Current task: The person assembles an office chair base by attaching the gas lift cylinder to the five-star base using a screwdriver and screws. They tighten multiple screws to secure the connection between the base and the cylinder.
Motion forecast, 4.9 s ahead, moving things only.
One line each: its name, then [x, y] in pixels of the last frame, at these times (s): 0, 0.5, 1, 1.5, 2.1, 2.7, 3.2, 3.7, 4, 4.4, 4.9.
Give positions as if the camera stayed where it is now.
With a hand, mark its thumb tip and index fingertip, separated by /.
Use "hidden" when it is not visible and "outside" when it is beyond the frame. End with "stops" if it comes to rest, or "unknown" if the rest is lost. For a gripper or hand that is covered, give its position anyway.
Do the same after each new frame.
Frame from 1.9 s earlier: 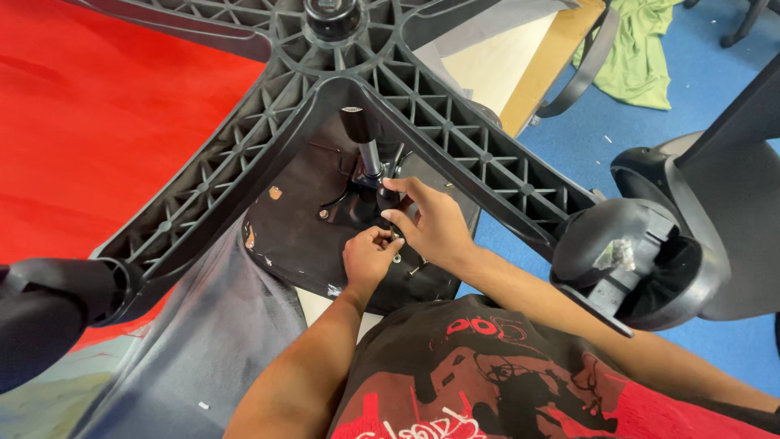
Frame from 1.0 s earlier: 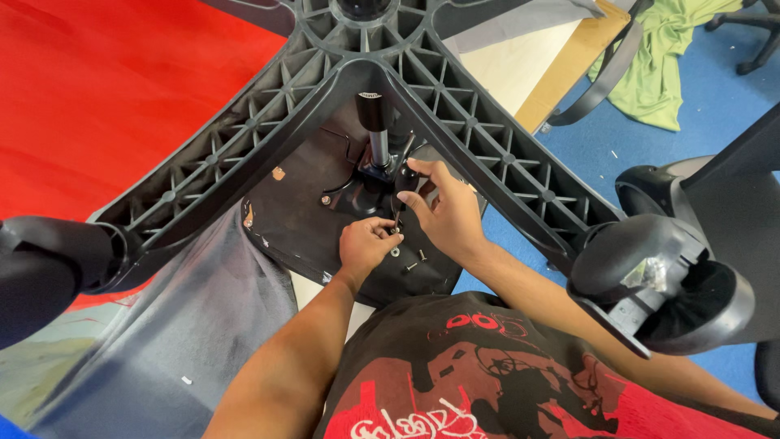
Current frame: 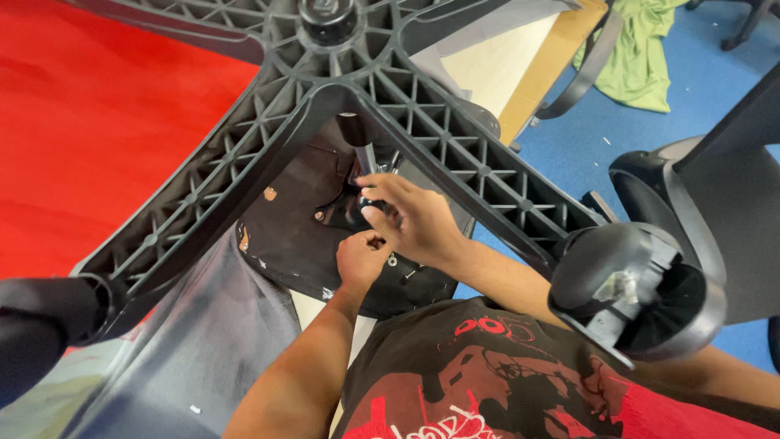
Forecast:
black-handled screwdriver: [372, 210] [374, 209] [371, 203] [368, 188] [369, 215] [362, 219] [379, 206] [378, 200] [376, 203] stops
left hand: [392, 242]/[383, 244] [384, 241]/[377, 241] [389, 239]/[381, 239] [385, 231]/[378, 233] [378, 237]/[369, 242] [377, 238]/[365, 241] [379, 238]/[371, 236] [383, 234]/[373, 238] [385, 234]/[376, 234] [386, 237]/[377, 238] [384, 239]/[374, 243]
right hand: [366, 216]/[370, 195] [361, 219]/[369, 196] [366, 211]/[380, 195] [354, 185]/[370, 167] [362, 210]/[382, 219] [351, 225]/[344, 226] [370, 206]/[364, 213] [368, 189]/[370, 208] [364, 192]/[366, 211] [362, 191]/[365, 210] [357, 200]/[363, 214]

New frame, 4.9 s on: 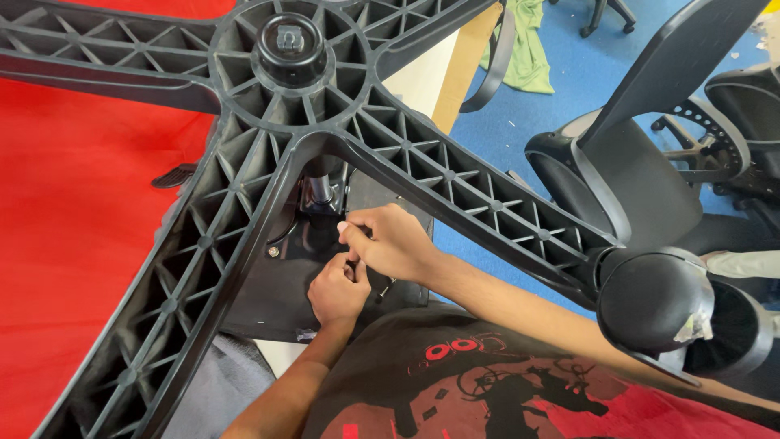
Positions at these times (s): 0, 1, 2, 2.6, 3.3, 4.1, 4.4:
black-handled screwdriver: [361, 234] [368, 216] [337, 235] [327, 243] [329, 226] [338, 237] [347, 233]
right hand: [345, 230]/[350, 243] [355, 206]/[354, 198] [316, 237]/[323, 234] [298, 254]/[304, 250] [306, 234]/[296, 226] [323, 240]/[318, 236] [345, 219]/[328, 228]

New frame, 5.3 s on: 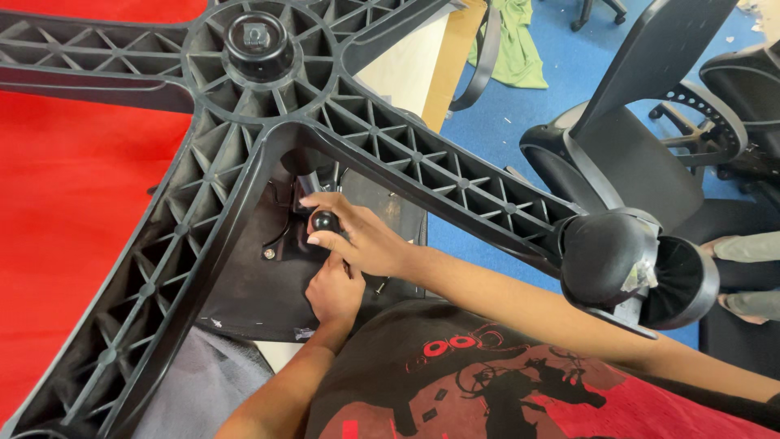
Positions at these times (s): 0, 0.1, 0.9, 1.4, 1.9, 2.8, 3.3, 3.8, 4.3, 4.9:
black-handled screwdriver: [324, 224] [326, 223] [353, 223] [358, 234] [348, 239] hidden hidden hidden [303, 233] [329, 208]
right hand: [317, 240]/[309, 207] [313, 238]/[313, 209] [339, 230]/[338, 209] [350, 240]/[344, 220] [352, 237]/[341, 226] [334, 249]/[336, 226] [323, 277]/[330, 265] [319, 267]/[325, 248] [269, 230]/[285, 250] [308, 201]/[316, 210]

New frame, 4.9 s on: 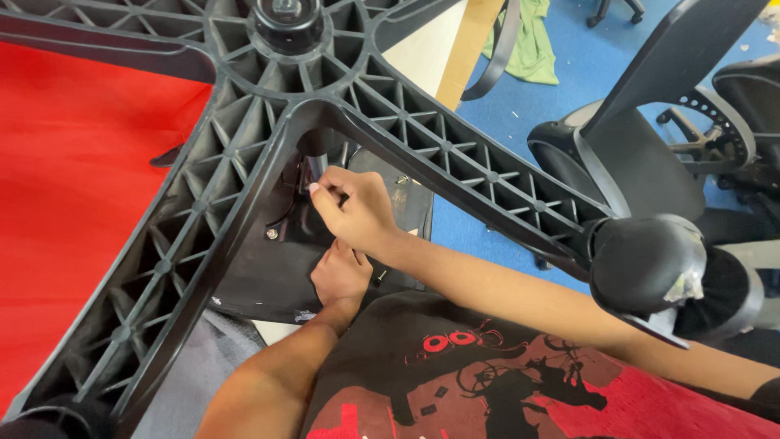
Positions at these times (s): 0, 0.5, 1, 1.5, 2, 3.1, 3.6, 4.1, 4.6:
black-handled screwdriver: [336, 198] [332, 200] [358, 206] [370, 215] [366, 221] [372, 206] [376, 207] [374, 209] [369, 211]
metal screw with washer: hidden hidden [346, 245] [349, 254] [344, 254] [359, 250] stops
right hand: [316, 189]/[323, 199] [315, 201]/[319, 197] [336, 205]/[338, 201] [346, 215]/[350, 217] [348, 226]/[353, 229] [346, 195]/[354, 203] [347, 197]/[357, 206] [344, 199]/[356, 208] [341, 201]/[353, 212]

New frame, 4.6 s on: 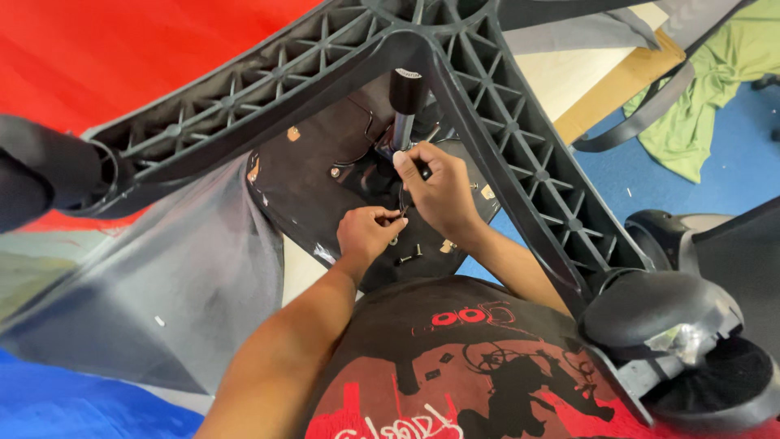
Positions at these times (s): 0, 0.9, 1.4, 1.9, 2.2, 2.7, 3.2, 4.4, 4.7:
black-handled screwdriver: [417, 178] [410, 187] [415, 185] [421, 182] [417, 183] [420, 176] [425, 178] [434, 180] [418, 174]
right hand: [397, 156]/[403, 173] [390, 172]/[395, 187] [393, 170]/[399, 186] [399, 167]/[407, 182] [396, 166]/[406, 180] [399, 159]/[405, 168] [412, 162]/[412, 154] [427, 156]/[426, 153] [411, 165]/[411, 149]

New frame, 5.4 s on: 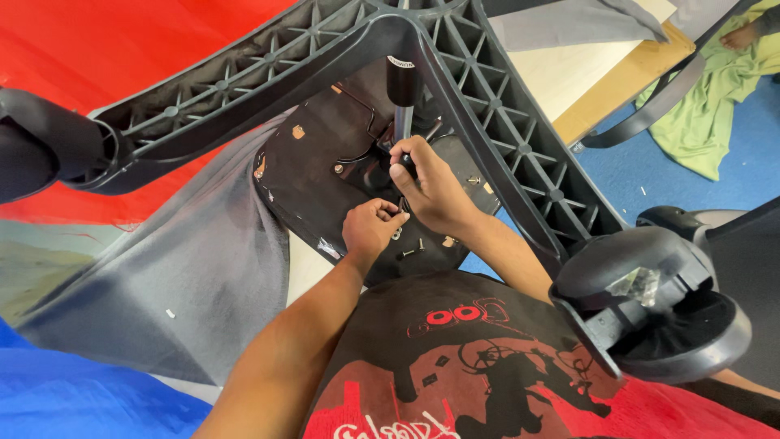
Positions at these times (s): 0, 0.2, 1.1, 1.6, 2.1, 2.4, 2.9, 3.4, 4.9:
black-handled screwdriver: [406, 168] [405, 173] [403, 171] [401, 170] [411, 171] [414, 177] [417, 167] [402, 175] [426, 164]
left hand: [407, 217]/[395, 212] [407, 217]/[396, 211] [409, 217]/[399, 219] [406, 215]/[394, 219] [406, 218]/[398, 220] [406, 219]/[399, 219] [382, 201]/[369, 192] [345, 157]/[334, 155] [354, 177]/[348, 179]
right hand: [396, 169]/[396, 155] [408, 164]/[394, 149] [403, 169]/[395, 150] [392, 172]/[393, 154] [399, 169]/[404, 154] [395, 173]/[401, 158] [404, 167]/[414, 154] [393, 178]/[403, 164] [414, 179]/[432, 132]

